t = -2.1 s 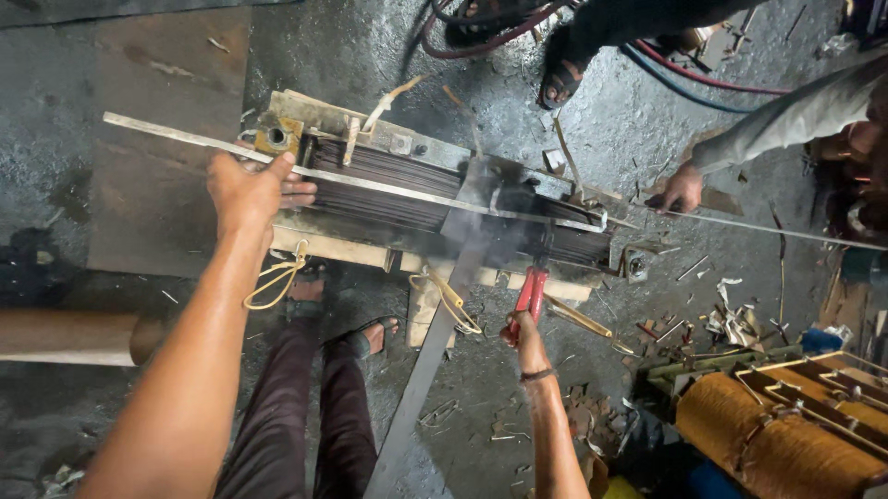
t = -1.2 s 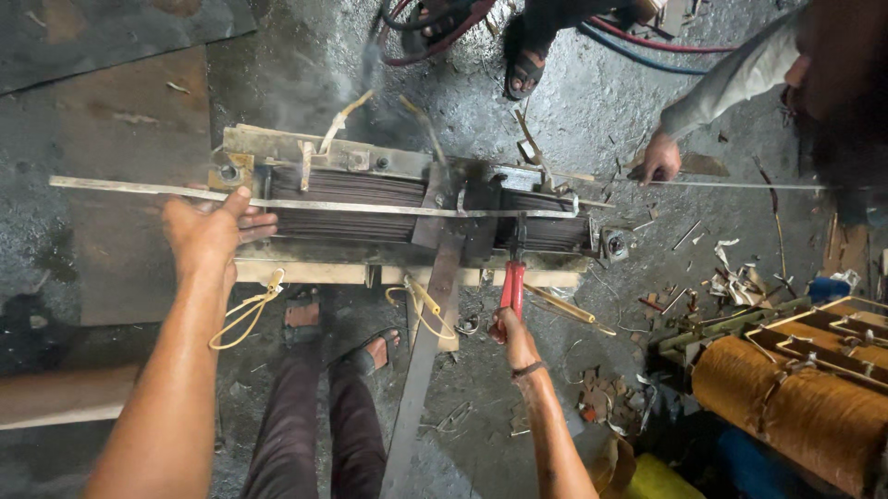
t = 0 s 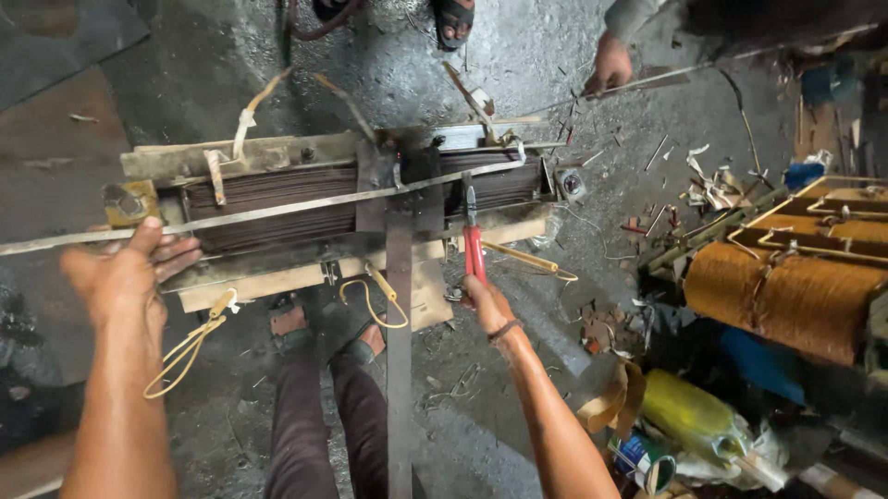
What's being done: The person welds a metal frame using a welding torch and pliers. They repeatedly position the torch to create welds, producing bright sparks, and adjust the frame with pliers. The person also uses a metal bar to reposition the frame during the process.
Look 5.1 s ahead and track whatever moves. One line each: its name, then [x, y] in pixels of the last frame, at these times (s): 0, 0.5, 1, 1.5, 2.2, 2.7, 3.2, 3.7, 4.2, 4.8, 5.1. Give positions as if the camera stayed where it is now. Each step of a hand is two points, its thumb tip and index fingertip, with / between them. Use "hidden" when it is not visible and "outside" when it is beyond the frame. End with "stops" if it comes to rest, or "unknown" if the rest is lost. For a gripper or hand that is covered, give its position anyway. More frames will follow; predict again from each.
red-handled pliers: [472, 237] [471, 236] [470, 235] [471, 235] [469, 237] [468, 237] [467, 236] [465, 237] [464, 238] [449, 355] [440, 423]
left hand: [155, 223]/[115, 233] [150, 221]/[117, 237] [150, 222]/[116, 231] [156, 221]/[146, 227] [155, 222]/[147, 229] [154, 222]/[142, 228] [152, 222]/[136, 226] [148, 222]/[132, 227] [147, 222]/[136, 231] [148, 219]/[130, 224] [141, 221]/[110, 230]
right hand: [471, 278]/[464, 293] [466, 280]/[466, 299] [467, 279]/[467, 299] [467, 279]/[466, 300] [466, 279]/[464, 299] [466, 279]/[463, 298] [464, 279]/[462, 299] [460, 284]/[463, 282] [457, 287]/[478, 262] [448, 403]/[443, 395] [417, 472]/[421, 446]

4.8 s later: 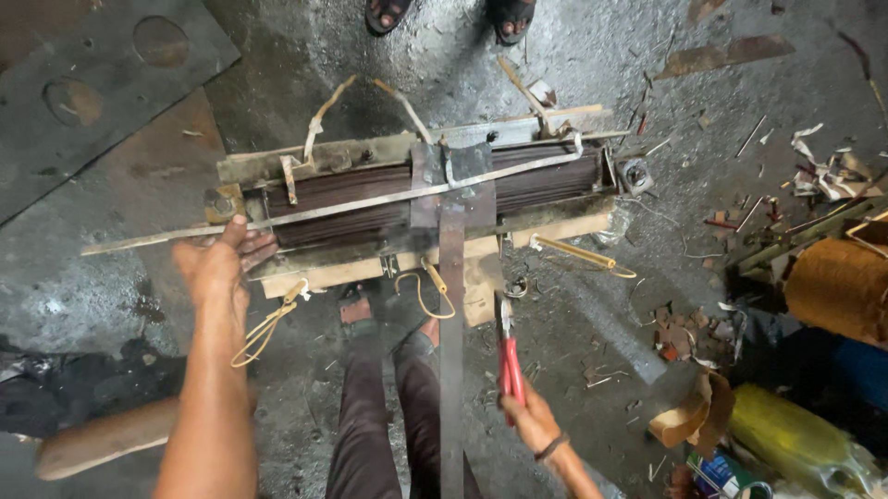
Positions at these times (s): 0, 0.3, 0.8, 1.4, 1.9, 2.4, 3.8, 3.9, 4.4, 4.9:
red-handled pliers: [509, 352] [499, 419] [504, 445] [503, 470] [507, 466] [528, 491] hidden hidden [355, 385] [469, 421]
long thin silver metal strip: [339, 209] [346, 207] [349, 207] [362, 203] [346, 202] stops
left hand: [242, 217]/[228, 222] [236, 219]/[213, 227] [233, 219]/[223, 229] [220, 215]/[192, 225] [166, 330]/[133, 334] [328, 440]/[310, 436] [466, 393]/[458, 371] [459, 407]/[451, 385] [424, 391]/[421, 373] [449, 459]/[457, 430]
right hand: [506, 399]/[502, 392] [475, 465]/[480, 440] [479, 493]/[493, 468] [466, 496]/[476, 476] outside/[481, 486] outside [512, 476]/[530, 462] [510, 481]/[529, 468] [425, 427]/[442, 405] [435, 433]/[426, 417]

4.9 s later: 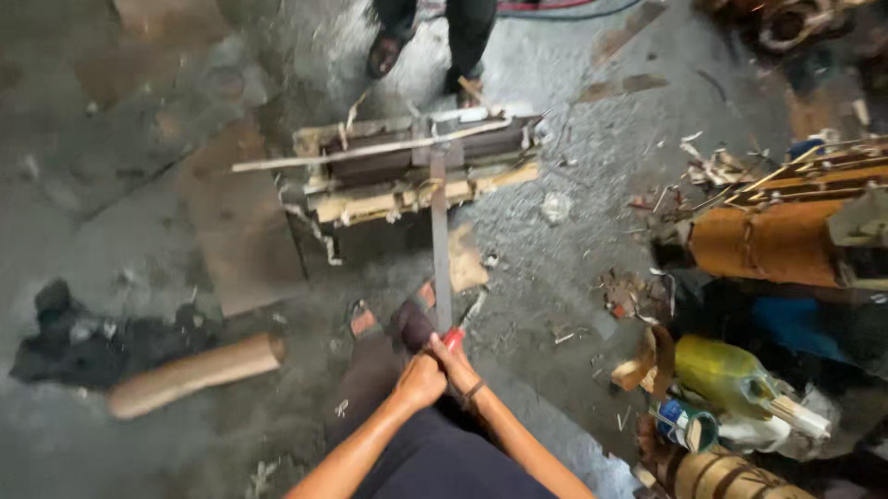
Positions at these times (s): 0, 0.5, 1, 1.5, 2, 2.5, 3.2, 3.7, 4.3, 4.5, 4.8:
red-handled pliers: [458, 331] [305, 387] [310, 421] [316, 427] [311, 447] [319, 445] [330, 444] [337, 446] [330, 443] [317, 453] [298, 449]
left hand: [445, 358]/[449, 341] [324, 396]/[304, 399] [319, 441]/[298, 444] [328, 446]/[304, 449] [318, 469]/[298, 457] [319, 473]/[296, 454] [331, 478]/[307, 448] [331, 481]/[313, 448] [325, 468]/[307, 440] [311, 471]/[295, 442] [289, 473]/[275, 445]
right hand: [434, 336]/[425, 336] [461, 352]/[473, 355] [422, 311]/[445, 303] [419, 312]/[434, 316] [451, 310]/[471, 320] [441, 321]/[458, 319] [445, 328]/[455, 322] [447, 328]/[461, 323] [443, 316]/[453, 312] stops

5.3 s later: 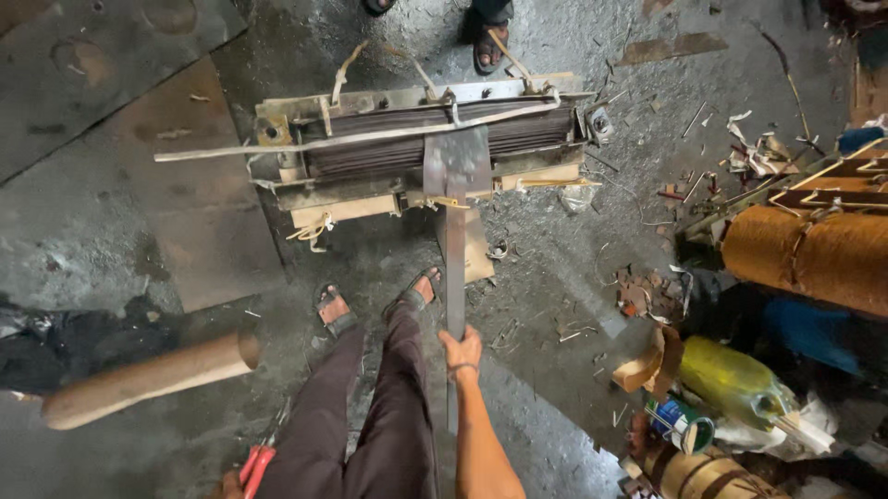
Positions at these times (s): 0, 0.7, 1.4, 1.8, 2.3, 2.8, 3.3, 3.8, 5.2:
red-handled pliers: [261, 456] [287, 442] [298, 444] [294, 447] [291, 452] [292, 459] [341, 400] [373, 384] [492, 192]
flat metal bar with square plate end: [455, 247] [524, 238] [425, 266] [409, 264] [398, 261] [399, 237] [392, 226] [392, 230] [343, 240]
left hand: [251, 460]/[245, 452] [274, 493]/[258, 461] [290, 496]/[274, 466] outside/[268, 469] outside/[263, 471] outside/[265, 474] [347, 430]/[324, 407] [375, 414]/[357, 391] [218, 141]/[214, 136]
right hand: [438, 326]/[450, 321] [499, 367]/[509, 363] [441, 386]/[451, 374] [420, 378]/[437, 373] [411, 373]/[428, 366] [422, 353]/[436, 344] [400, 352]/[425, 338] [391, 359]/[408, 343] [463, 256]/[459, 224]

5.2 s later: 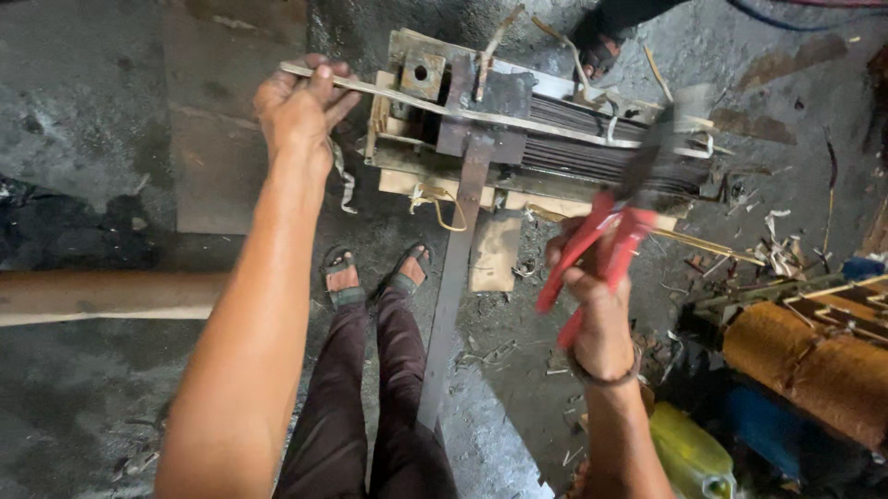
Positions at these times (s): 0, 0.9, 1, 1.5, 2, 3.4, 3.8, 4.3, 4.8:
red-handled pliers: [620, 222] [509, 184] [539, 171] [486, 179] [501, 297] [477, 186] [480, 178] [582, 175] [567, 67]
left hand: [329, 54]/[326, 46] [346, 61]/[334, 46] [347, 61]/[338, 46] [362, 57]/[356, 41] [368, 48]/[353, 31] [416, 39]/outside [424, 47]/[425, 17] [437, 75]/[434, 61] [446, 68]/[445, 59]
right hand: [561, 279]/[563, 242] [498, 224]/[493, 235] [500, 220]/[494, 223] [483, 226]/[481, 240] [478, 330]/[479, 328] [484, 225]/[490, 217] [479, 222]/[473, 245] [532, 241]/[522, 240] [585, 118]/[633, 95]

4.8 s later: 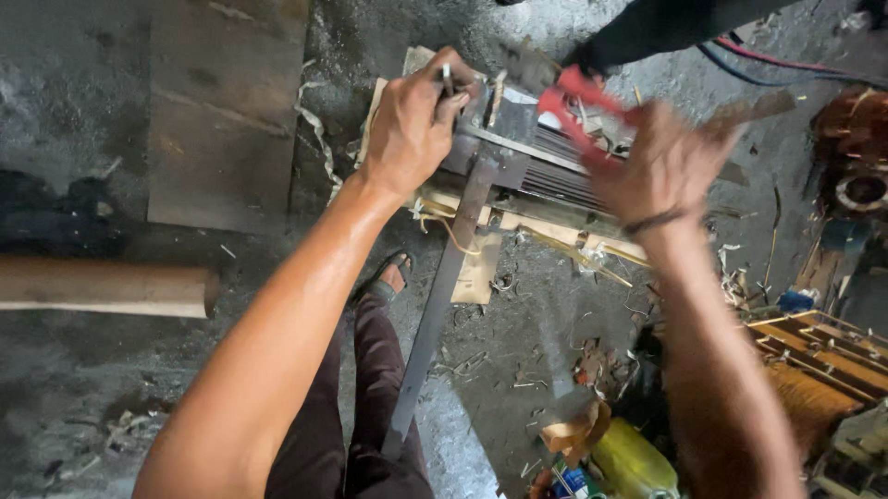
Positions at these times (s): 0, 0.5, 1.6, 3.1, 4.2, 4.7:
red-handled pliers: [572, 100] [607, 48] [566, 174] [538, 180] [502, 193] [477, 193]
long thin silver metal strip: [502, 141] [496, 142] [505, 146] [514, 144] [505, 139] [525, 144]
left hand: [466, 91]/[467, 83] [476, 86]/[472, 82] [476, 95]/[471, 87] [484, 115]/[486, 101] [473, 121]/[478, 104] [468, 118]/[470, 99]
right hand: [584, 149]/[629, 133] [664, 63]/[694, 25] [544, 232]/[533, 245] [520, 248]/[501, 254] [482, 245]/[474, 266] [474, 239]/[466, 258]

